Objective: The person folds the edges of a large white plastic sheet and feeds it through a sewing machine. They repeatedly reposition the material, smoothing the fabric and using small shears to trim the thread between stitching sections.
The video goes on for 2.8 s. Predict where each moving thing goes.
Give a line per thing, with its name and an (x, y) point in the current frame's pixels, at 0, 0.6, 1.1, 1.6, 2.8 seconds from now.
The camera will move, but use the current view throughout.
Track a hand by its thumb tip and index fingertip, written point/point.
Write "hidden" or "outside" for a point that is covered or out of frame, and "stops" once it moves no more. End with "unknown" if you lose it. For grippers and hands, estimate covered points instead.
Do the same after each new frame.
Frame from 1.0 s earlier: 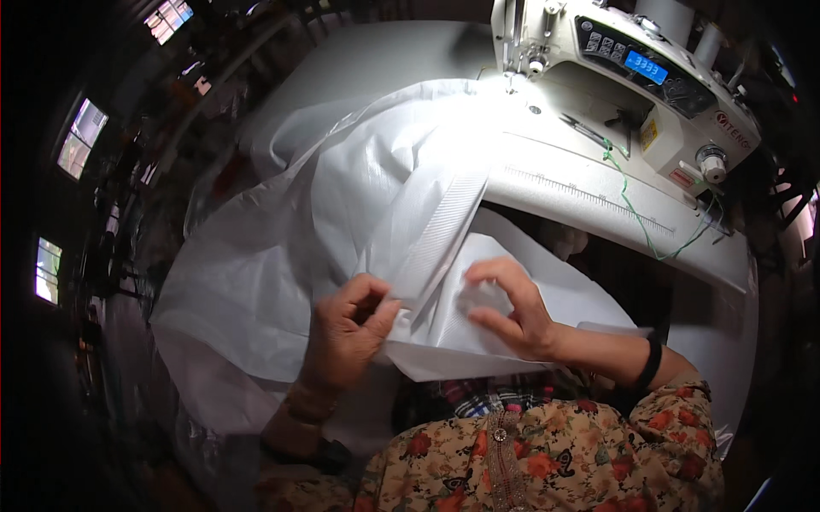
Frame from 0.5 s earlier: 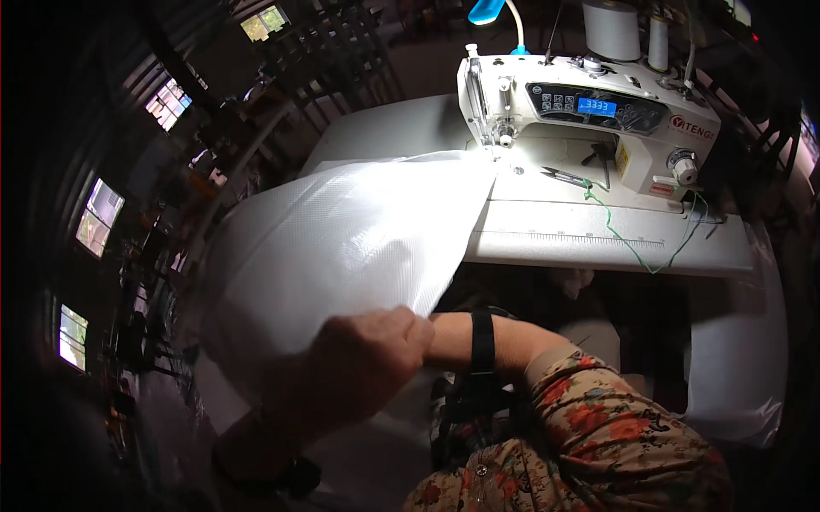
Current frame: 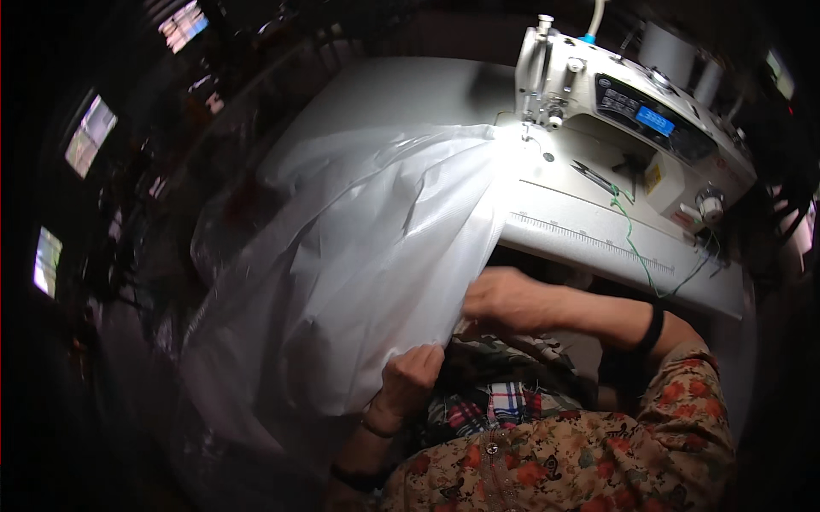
large white plastic sheet: (352, 262) (351, 289) (353, 300) (347, 299) (346, 275)
left hand: (432, 359)/(431, 359) (443, 361)/(441, 349) (446, 363)/(448, 344) (452, 354)/(443, 339) (446, 346)/(447, 330)
right hand: (480, 337)/(477, 319) (502, 258)/(494, 247) (459, 312)/(463, 303) (460, 335)/(460, 322) (472, 297)/(486, 275)

